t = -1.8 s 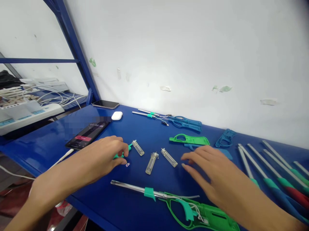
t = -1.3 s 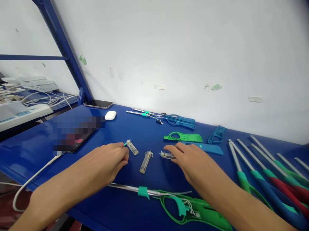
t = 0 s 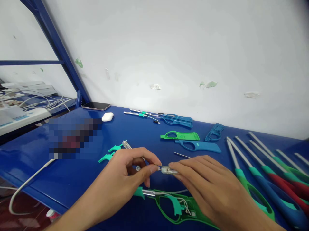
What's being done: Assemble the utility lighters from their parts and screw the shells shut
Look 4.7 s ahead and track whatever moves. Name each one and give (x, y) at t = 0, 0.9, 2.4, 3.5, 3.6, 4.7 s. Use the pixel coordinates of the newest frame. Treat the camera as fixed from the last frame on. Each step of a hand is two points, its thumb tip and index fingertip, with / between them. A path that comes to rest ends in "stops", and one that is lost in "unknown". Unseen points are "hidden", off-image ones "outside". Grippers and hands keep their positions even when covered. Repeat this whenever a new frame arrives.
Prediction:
green lighter body with metal nozzle: (173, 203) (173, 203) (173, 203) (179, 204) stops
clear fuel tank: (168, 170) (169, 172) (173, 178) (197, 187) (197, 187) (192, 188)
small metal valve lever: (159, 168) (161, 172) (167, 178) (190, 187) (190, 187) (186, 187)
left hand: (162, 164)/(161, 169) (161, 169)/(146, 175) (165, 168)/(146, 181) (174, 186)/(182, 198) stops
right hand: (187, 173)/(170, 167) (194, 173)/(171, 169) (199, 178)/(174, 176) (204, 178)/(192, 185) (205, 177)/(192, 185) (202, 192)/(185, 186)

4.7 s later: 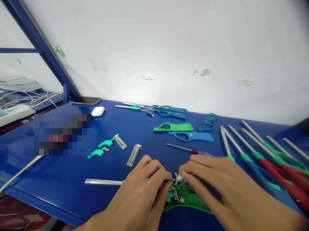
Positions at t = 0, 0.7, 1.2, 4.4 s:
clear fuel tank: (182, 178) (180, 178) (182, 179) (187, 191)
left hand: (165, 180)/(173, 190) (165, 178)/(174, 187) (167, 180)/(176, 179) (164, 197)/(167, 183)
right hand: (193, 181)/(176, 177) (190, 178)/(177, 177) (186, 179)/(180, 184) (196, 188)/(195, 204)

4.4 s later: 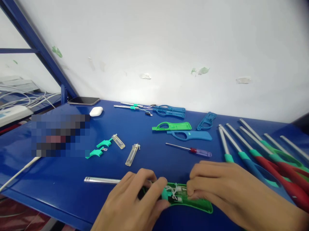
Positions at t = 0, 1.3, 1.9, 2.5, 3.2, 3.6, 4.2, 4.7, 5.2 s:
clear fuel tank: (185, 189) hidden hidden hidden hidden (195, 195) stops
left hand: (162, 196)/(165, 181) (137, 187)/(152, 186) (157, 184)/(160, 189) (153, 185)/(161, 190) (152, 186)/(159, 191) (142, 168)/(154, 164) (107, 136)/(108, 132) (155, 134)/(162, 124) (151, 126)/(154, 126)

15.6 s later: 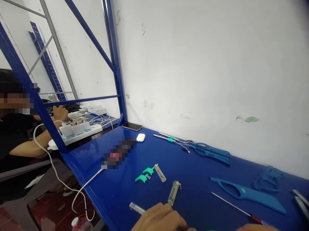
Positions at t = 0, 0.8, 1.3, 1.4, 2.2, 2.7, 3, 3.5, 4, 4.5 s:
red and purple handled screwdriver: (249, 215) (249, 215) (249, 219) (249, 221) (243, 217) (264, 229) (263, 230) outside outside outside
tiny screw: hidden hidden hidden hidden hidden (214, 210) (218, 214) (217, 215) (217, 215) (226, 227)

